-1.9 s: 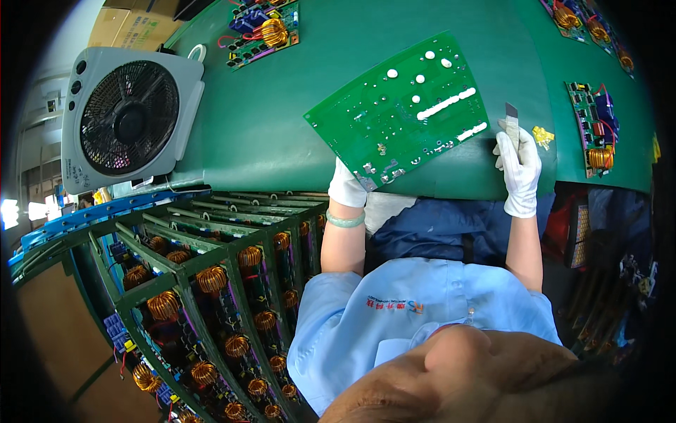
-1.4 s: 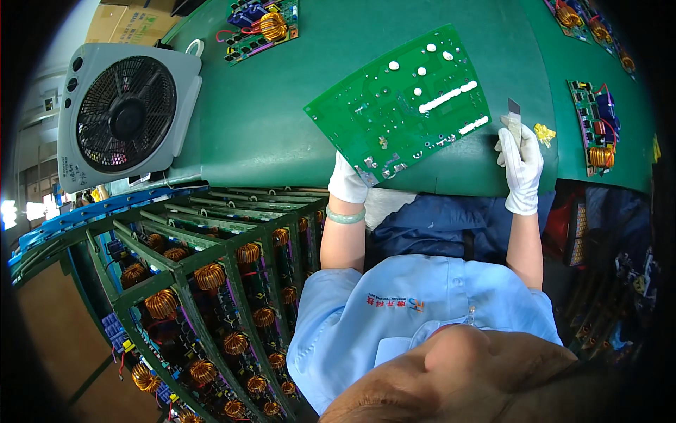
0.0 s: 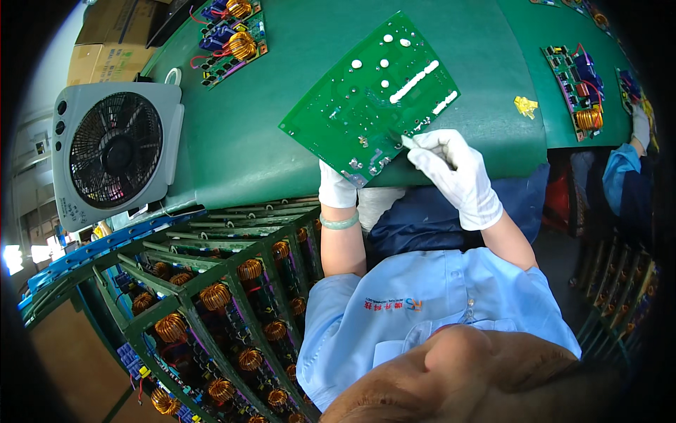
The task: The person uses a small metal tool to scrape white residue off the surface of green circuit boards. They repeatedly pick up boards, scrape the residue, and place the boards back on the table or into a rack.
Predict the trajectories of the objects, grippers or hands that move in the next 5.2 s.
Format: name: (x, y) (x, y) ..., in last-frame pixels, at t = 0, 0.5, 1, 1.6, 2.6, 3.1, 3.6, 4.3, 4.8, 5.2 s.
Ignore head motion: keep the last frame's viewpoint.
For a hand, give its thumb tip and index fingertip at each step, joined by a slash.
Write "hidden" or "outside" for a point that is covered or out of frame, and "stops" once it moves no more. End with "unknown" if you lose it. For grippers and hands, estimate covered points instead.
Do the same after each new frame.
green circuit board: (374, 99) (376, 101) (375, 99) (362, 101) (362, 102) (364, 101) (364, 104) (359, 100) (355, 102) (353, 108)
small metal scraper blade: (406, 141) (398, 144) (420, 133) (533, 112) (479, 92) (470, 102) (471, 104) (471, 104) (467, 106) (463, 105)
left hand: (328, 122)/(352, 103) (328, 123)/(350, 107) (324, 125)/(351, 104) (315, 126)/(338, 106) (322, 125)/(343, 105) (323, 127)/(344, 105) (324, 126)/(344, 104) (327, 131)/(345, 109) (330, 135)/(344, 115) (328, 136)/(342, 118)
right hand: (415, 158)/(423, 145) (407, 162)/(417, 147) (427, 153)/(432, 140) (540, 122)/(540, 124) (473, 109)/(478, 84) (462, 119)/(469, 94) stops

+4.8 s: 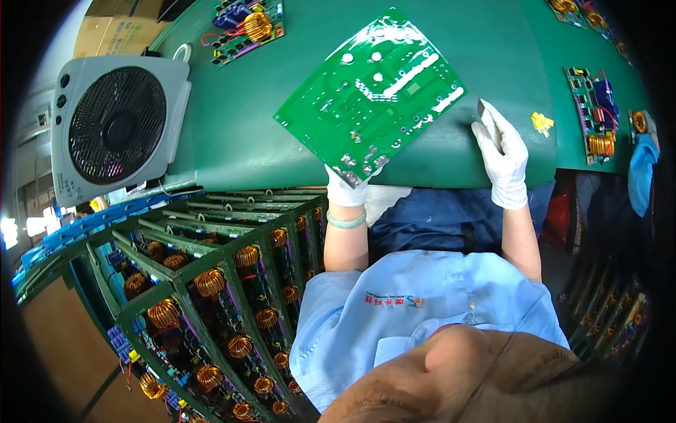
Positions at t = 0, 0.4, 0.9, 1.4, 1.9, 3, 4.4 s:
green circuit board: (371, 96) (368, 102) (366, 107) (335, 108) (356, 116) (417, 107) (453, 130)
small metal scraper blade: (484, 114) (481, 113) (481, 113) (482, 111) (480, 110) (501, 119) (494, 70)
left hand: (341, 127)/(358, 107) (339, 128)/(355, 111) (340, 131)/(355, 113) (321, 140)/(332, 119) (369, 140)/(356, 129) (470, 176)/(470, 141) (436, 124)/(407, 79)
right hand: (476, 129)/(486, 106) (475, 129)/(484, 105) (476, 129)/(484, 104) (476, 126)/(484, 104) (475, 124)/(483, 103) (495, 128)/(497, 111) (482, 108)/(497, 71)

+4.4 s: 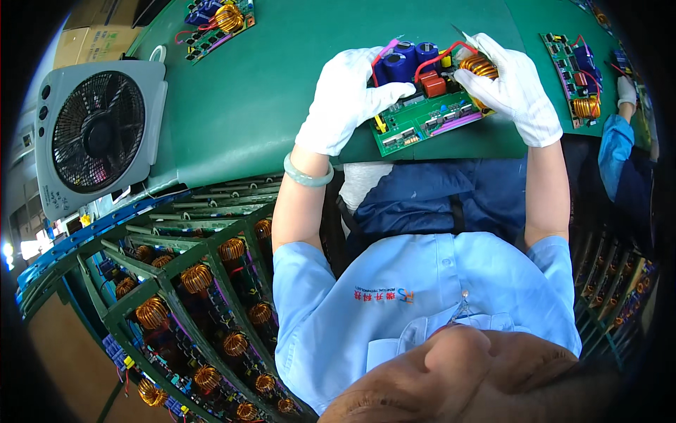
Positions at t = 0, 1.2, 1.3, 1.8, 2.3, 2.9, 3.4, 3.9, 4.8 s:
small metal scraper blade: (467, 37) (472, 37) (474, 37) (461, 47) (455, 42) (450, 46) (446, 48) (446, 38) (455, 32)
left hand: (412, 95)/(379, 53) (313, 78)/(315, 57) (336, 91)/(321, 60) (415, 135)/(400, 69) (405, 119)/(397, 70) (442, 120)/(416, 49) (458, 119)/(424, 56) (405, 64)/(393, 35) (341, 85)/(346, 76)
right hand: (459, 75)/(470, 38) (461, 73)/(471, 39) (462, 73)/(470, 39) (460, 83)/(465, 49) (457, 76)/(469, 57) (458, 78)/(473, 63) (457, 82)/(469, 61) (457, 74)/(468, 56) (461, 72)/(470, 52)

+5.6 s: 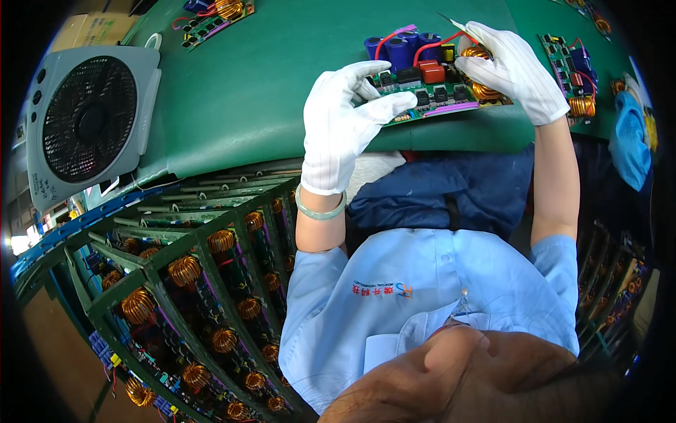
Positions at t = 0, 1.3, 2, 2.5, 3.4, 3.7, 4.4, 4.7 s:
green circuit board: (431, 80) (427, 84) (427, 83) (428, 82) (413, 64) stops
small metal scraper blade: (455, 23) (454, 21) (456, 23) (467, 31) (482, 60) (482, 61) (483, 66) (484, 69)
left hand: (400, 98)/(380, 70) (316, 87)/(322, 83) (304, 82)/(310, 80) (300, 79)/(300, 82) (360, 95)/(376, 80) (367, 99)/(380, 87) (370, 104)/(360, 96) (371, 105)/(360, 100)
right hand: (464, 58)/(475, 43) (461, 58)/(474, 45) (462, 58)/(474, 44) (463, 61)/(470, 40) (451, 59)/(465, 46) (450, 60)/(467, 43) (452, 65)/(466, 47) (451, 67)/(466, 49)

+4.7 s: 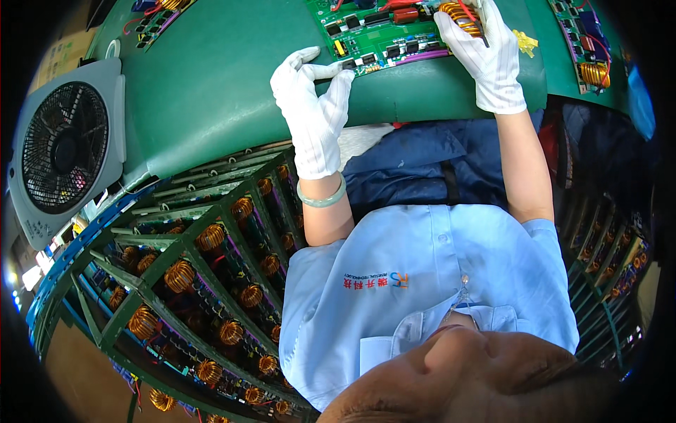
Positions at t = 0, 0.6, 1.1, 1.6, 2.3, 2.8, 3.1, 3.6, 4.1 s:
green circuit board: (391, 26) (389, 24) (394, 19) outside outside outside outside outside (377, 3)
small metal scraper blade: (481, 23) (481, 23) hidden hidden hidden hidden hidden hidden outside
left hand: (347, 73)/(332, 69) (348, 73)/(336, 72) (315, 87)/(288, 75) (363, 56)/(322, 35) (335, 43)/(324, 33) (326, 39)/(323, 32) (317, 47)/(308, 40) (230, 76)/(261, 65) (254, 67)/(279, 61)
right hand: (439, 21)/outside (441, 25)/(459, 4) outside outside outside outside (477, 21)/outside (461, 1)/outside (424, 4)/outside

